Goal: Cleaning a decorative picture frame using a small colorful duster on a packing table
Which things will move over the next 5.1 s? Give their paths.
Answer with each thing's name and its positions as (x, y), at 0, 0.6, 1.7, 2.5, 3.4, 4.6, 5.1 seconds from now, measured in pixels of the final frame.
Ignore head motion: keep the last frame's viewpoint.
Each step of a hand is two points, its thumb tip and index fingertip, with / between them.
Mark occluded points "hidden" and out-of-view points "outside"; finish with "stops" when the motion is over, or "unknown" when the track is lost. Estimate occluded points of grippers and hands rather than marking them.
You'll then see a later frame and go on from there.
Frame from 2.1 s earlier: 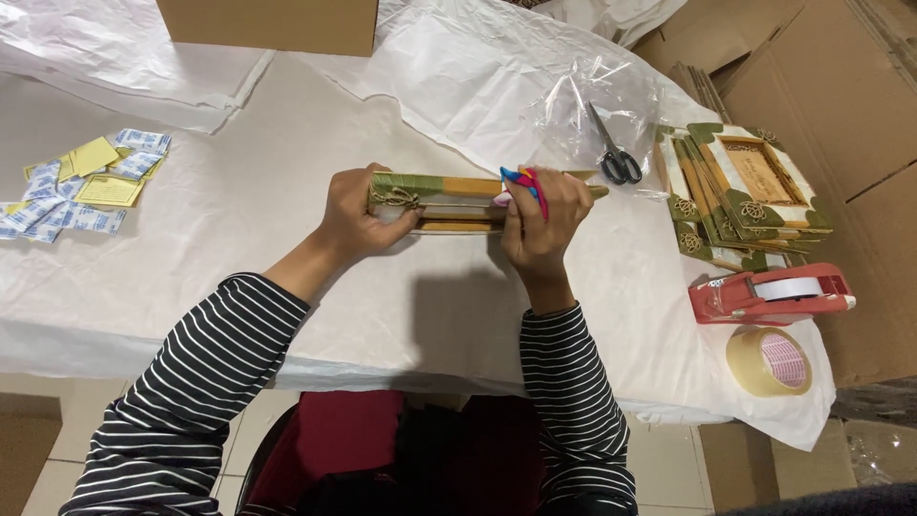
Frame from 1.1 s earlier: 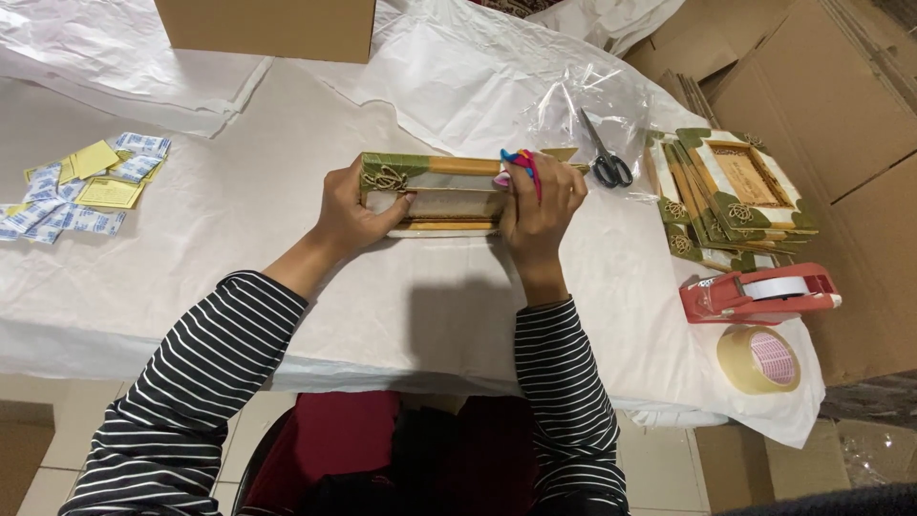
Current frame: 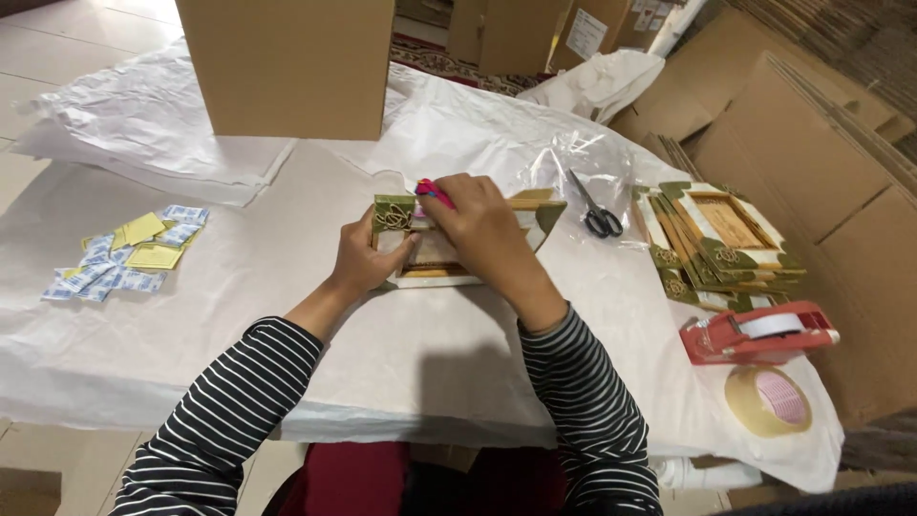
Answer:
small multicolored cloth duster: (433, 195) (525, 195) (476, 201) (546, 202) (454, 201) (558, 207) (558, 208)
right hand: (428, 211)/(425, 202) (533, 207)/(508, 200) (478, 216)/(458, 208) (546, 212)/(531, 202) (454, 216)/(437, 208) (558, 217)/(542, 208) (556, 213)/(538, 205)

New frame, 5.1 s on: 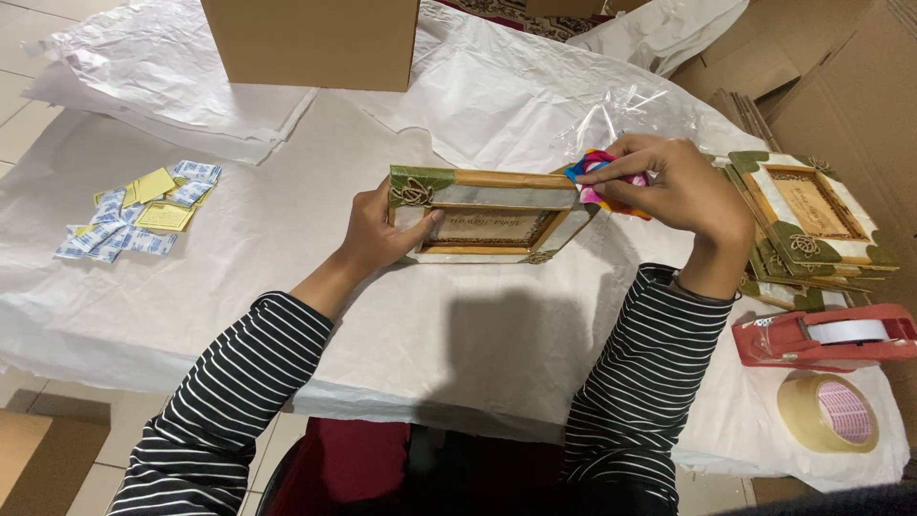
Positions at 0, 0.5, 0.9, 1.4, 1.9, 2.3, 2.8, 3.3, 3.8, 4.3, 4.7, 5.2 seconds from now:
small multicolored cloth duster: (602, 181) (562, 180) (525, 177) (483, 176) (519, 184) (577, 186) (614, 185) (550, 182) (483, 180) (581, 178) (644, 125) (594, 160)
right hand: (599, 187)/(578, 176) (555, 190)/(540, 179) (519, 200)/(501, 185) (483, 208)/(461, 184) (517, 206)/(495, 190) (572, 200)/(554, 190) (609, 196)/(590, 188) (548, 197)/(525, 184) (483, 197)/(464, 185) (574, 197)/(555, 183) (626, 136)/(621, 118) (578, 167)/(571, 162)

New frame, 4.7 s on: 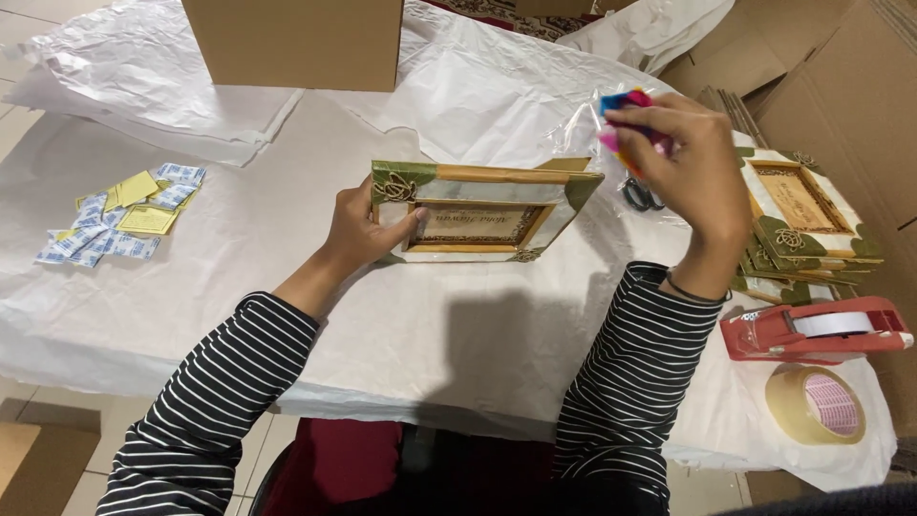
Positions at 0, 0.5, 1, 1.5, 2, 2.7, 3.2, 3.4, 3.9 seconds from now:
small multicolored cloth duster: (628, 122) (580, 158) (614, 164) (557, 142) (583, 154) (573, 148) (586, 152) (631, 134) (567, 150)
right hand: (610, 133)/(605, 115) (564, 165)/(557, 160) (600, 168)/(597, 164) (544, 157)/(533, 135) (574, 158)/(571, 152) (560, 163)/(545, 140) (579, 158)/(570, 148) (620, 144)/(612, 132) (556, 162)/(541, 150)

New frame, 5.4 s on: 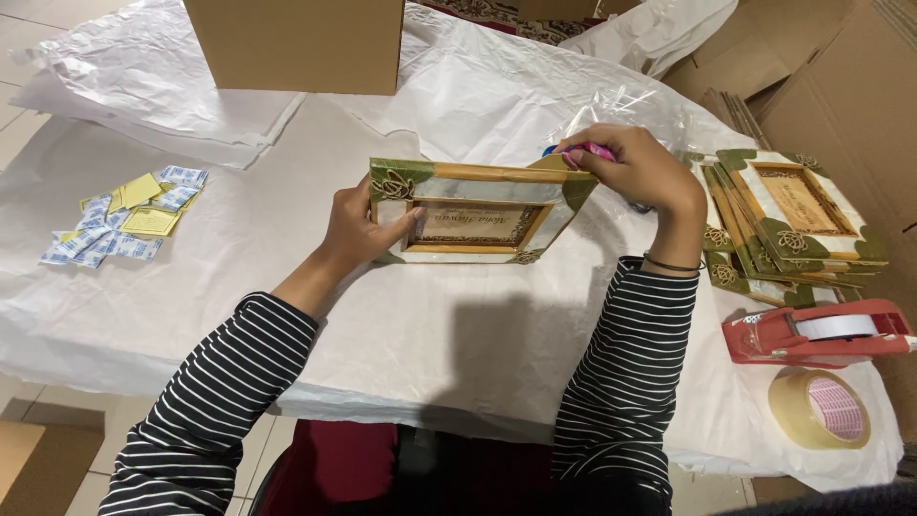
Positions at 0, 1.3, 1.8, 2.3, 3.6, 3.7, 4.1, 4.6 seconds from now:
small multicolored cloth duster: (580, 153) (596, 158) (573, 156) (609, 151) (556, 171) (539, 180) (577, 169) (587, 170)
right hand: (573, 158)/(558, 152) (582, 157)/(569, 149) (564, 165)/(546, 147) (595, 159)/(583, 147) (546, 168)/(534, 153) (529, 178)/(516, 163) (568, 172)/(558, 159) (577, 164)/(569, 155)

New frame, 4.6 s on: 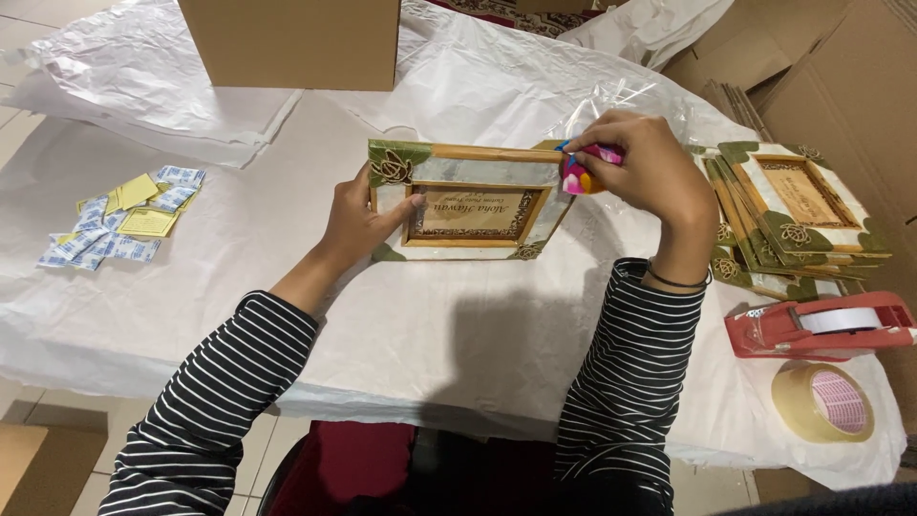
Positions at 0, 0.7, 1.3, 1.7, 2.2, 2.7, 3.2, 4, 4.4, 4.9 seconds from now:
small multicolored cloth duster: (586, 166) (622, 178) (628, 175) (607, 176) (536, 173) (548, 123) (429, 218) (431, 216) (443, 218) (433, 225)
left hand: (421, 197)/(400, 172) (422, 200)/(404, 177) (418, 204)/(400, 163) (417, 198)/(398, 173) (415, 198)/(395, 172) (408, 193)/(396, 156) (405, 179)/(395, 171) stops
right hand: (577, 160)/(568, 151) (619, 167)/(613, 162) (631, 162)/(608, 156) (602, 163)/(590, 153) (533, 185)/(519, 156) (556, 129)/(557, 107) (423, 252)/(409, 230) (430, 254)/(420, 235) (437, 243)/(435, 235) (428, 251)/(428, 245)

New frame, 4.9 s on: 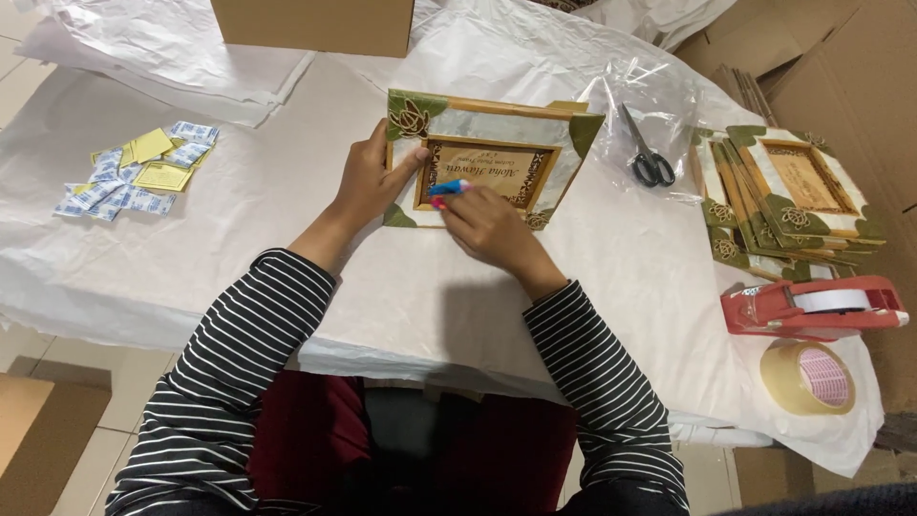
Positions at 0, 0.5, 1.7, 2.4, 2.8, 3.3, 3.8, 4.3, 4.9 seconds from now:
small multicolored cloth duster: (447, 192) (486, 181) (476, 158) (484, 184) (458, 170) (461, 172) (473, 163) (450, 199) (457, 230)
right hand: (441, 217)/(441, 212) (471, 202)/(471, 197) (475, 192)/(476, 162) (480, 195)/(486, 195) (466, 194)/(463, 182) (468, 193)/(464, 187) (482, 188)/(474, 160) (456, 218)/(456, 200) (460, 228)/(462, 227)

